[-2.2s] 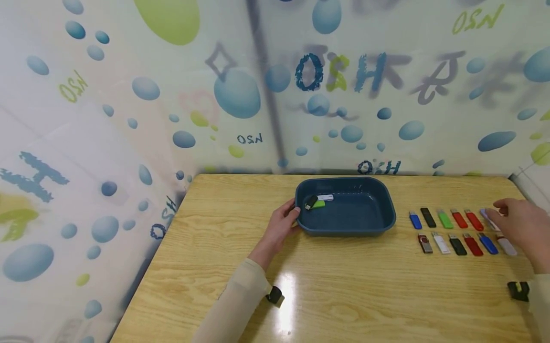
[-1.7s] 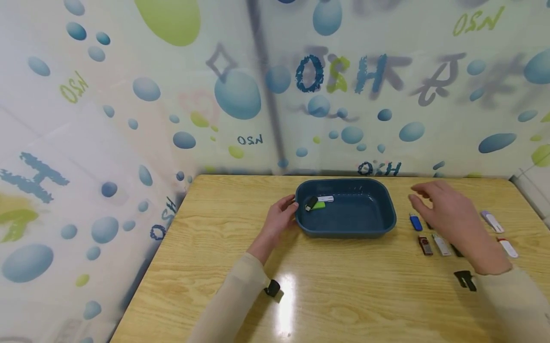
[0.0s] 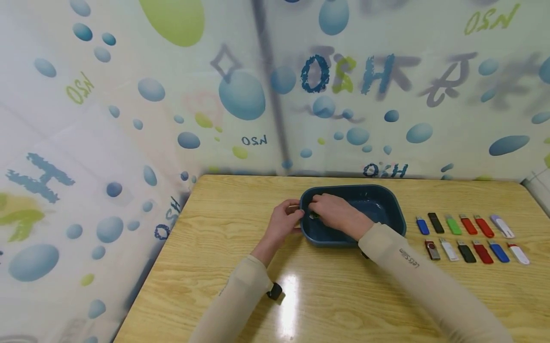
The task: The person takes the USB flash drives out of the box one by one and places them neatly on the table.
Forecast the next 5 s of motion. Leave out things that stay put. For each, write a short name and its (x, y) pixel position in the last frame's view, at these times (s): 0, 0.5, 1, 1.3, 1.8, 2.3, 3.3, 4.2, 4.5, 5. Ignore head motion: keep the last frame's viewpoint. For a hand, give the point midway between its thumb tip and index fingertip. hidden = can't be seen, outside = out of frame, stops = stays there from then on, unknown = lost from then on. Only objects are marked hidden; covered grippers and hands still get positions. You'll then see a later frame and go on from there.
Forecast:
black USB flash drive: (313, 213) (315, 215) (323, 213) (333, 210) (367, 211) (412, 223) (444, 270) stops
right hand: (309, 214) (310, 216) (317, 215) (327, 214) (358, 215) (401, 225) (435, 273) (436, 279) stops

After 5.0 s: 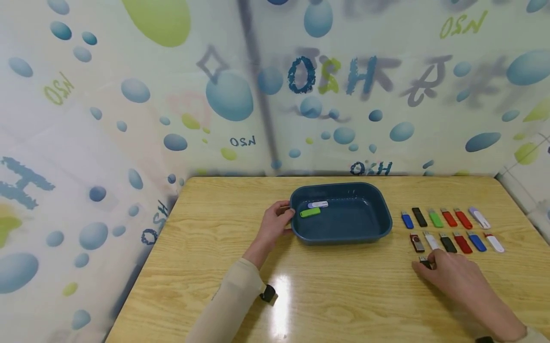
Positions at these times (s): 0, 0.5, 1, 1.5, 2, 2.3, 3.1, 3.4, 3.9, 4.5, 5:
green USB flash drive: (310, 212) (310, 212) (310, 212) (310, 212) (306, 214) (306, 214) (309, 218) (318, 212) (332, 208) (359, 205) (383, 213)
right hand: (418, 269) (391, 235) (332, 220) (308, 216) (301, 216) (300, 215) (303, 218) (311, 214) (325, 211) (353, 210) (378, 217)

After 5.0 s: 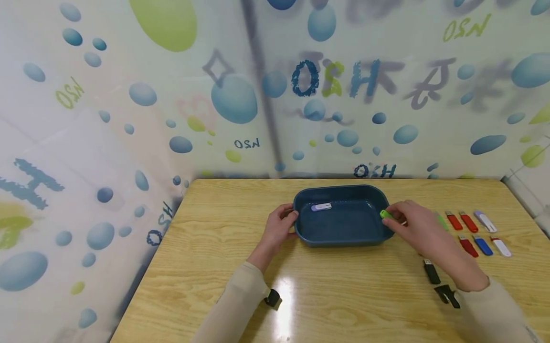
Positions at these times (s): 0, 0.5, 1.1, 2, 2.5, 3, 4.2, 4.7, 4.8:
green USB flash drive: (387, 215) (419, 228) (440, 248) (450, 271) (450, 270) (450, 270) hidden (452, 272) (452, 272)
right hand: (382, 219) (412, 233) (434, 249) (440, 269) (441, 270) (440, 269) (349, 219) (323, 212) (321, 211)

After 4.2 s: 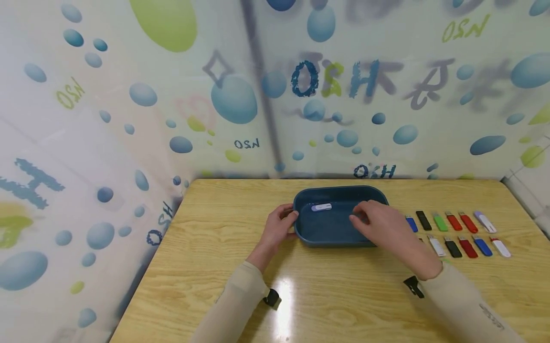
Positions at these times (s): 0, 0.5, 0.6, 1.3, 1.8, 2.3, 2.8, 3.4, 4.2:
white USB flash drive: (321, 207) (321, 207) (321, 207) (317, 208) (320, 209) (323, 210) (327, 211) (327, 211) (343, 209)
right hand: (348, 219) (322, 212) (320, 211) (314, 210) (318, 216) (323, 212) (322, 217) (325, 216) (338, 210)

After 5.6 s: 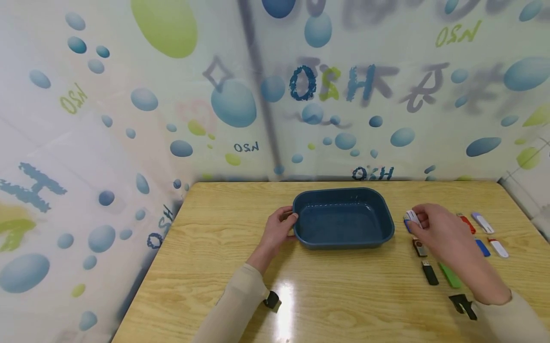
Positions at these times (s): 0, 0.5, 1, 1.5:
white USB flash drive: (413, 218) (443, 227) (459, 244) hidden
right hand: (405, 218) (436, 229) (453, 250) unknown

